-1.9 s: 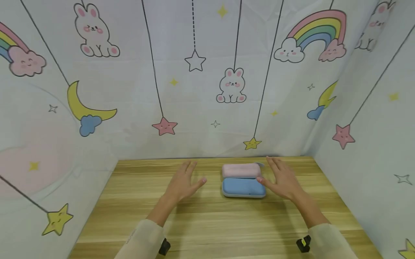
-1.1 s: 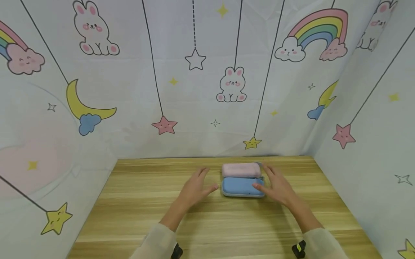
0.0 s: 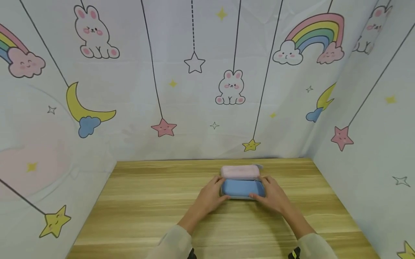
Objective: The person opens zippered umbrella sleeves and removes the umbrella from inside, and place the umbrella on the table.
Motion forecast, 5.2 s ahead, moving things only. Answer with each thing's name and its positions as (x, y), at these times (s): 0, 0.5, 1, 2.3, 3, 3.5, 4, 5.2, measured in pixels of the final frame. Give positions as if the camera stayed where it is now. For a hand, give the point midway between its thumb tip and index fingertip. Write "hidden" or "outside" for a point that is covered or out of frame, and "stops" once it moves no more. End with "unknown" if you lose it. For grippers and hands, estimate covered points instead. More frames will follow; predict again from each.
blue zippered umbrella case: (243, 189) (243, 189) (243, 189) (238, 197) (233, 201) stops
left hand: (224, 186) (225, 186) (225, 186) (219, 195) (215, 200) stops
right hand: (249, 184) (249, 185) (250, 186) (244, 194) (240, 198) stops

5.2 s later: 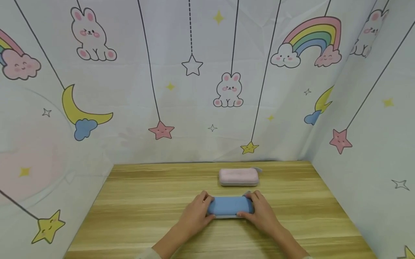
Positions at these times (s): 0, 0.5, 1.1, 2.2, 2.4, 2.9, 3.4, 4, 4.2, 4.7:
left hand: (212, 205) (219, 201) (229, 202) (228, 205) (229, 205) (229, 206) (228, 205) (229, 209) stops
right hand: (237, 203) (239, 199) (246, 194) (240, 193) (239, 193) (241, 193) (242, 195) (244, 198) stops

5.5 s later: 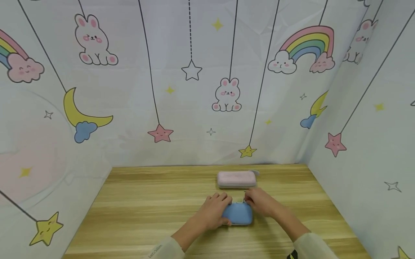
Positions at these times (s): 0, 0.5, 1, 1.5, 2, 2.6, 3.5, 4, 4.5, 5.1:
right hand: (241, 200) (242, 201) (242, 200) (243, 201) (248, 202) (250, 205) (252, 209) (252, 211) (251, 212) (251, 216)

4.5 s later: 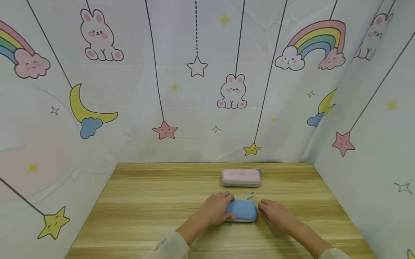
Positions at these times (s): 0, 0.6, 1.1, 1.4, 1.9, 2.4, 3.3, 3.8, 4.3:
right hand: (255, 211) (256, 214) (255, 216) (255, 217) (254, 218) (254, 220) (253, 219) (253, 214) (254, 206)

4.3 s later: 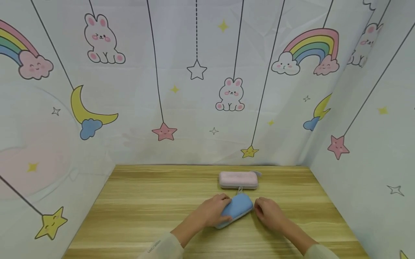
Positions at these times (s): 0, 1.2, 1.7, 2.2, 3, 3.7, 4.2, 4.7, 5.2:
left hand: (228, 207) (232, 215) (235, 218) stops
right hand: (251, 208) (246, 197) (243, 195) (239, 193) (239, 193) (240, 194) (241, 196) stops

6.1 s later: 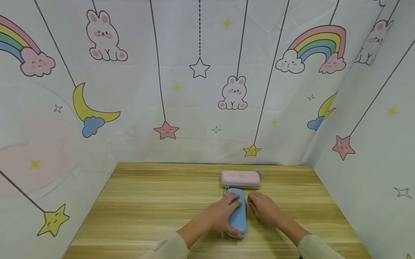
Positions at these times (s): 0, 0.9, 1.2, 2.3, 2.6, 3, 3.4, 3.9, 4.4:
right hand: (244, 201) (244, 204) (244, 204) (245, 207) (245, 209) (244, 209) (245, 210) (245, 213) (245, 215)

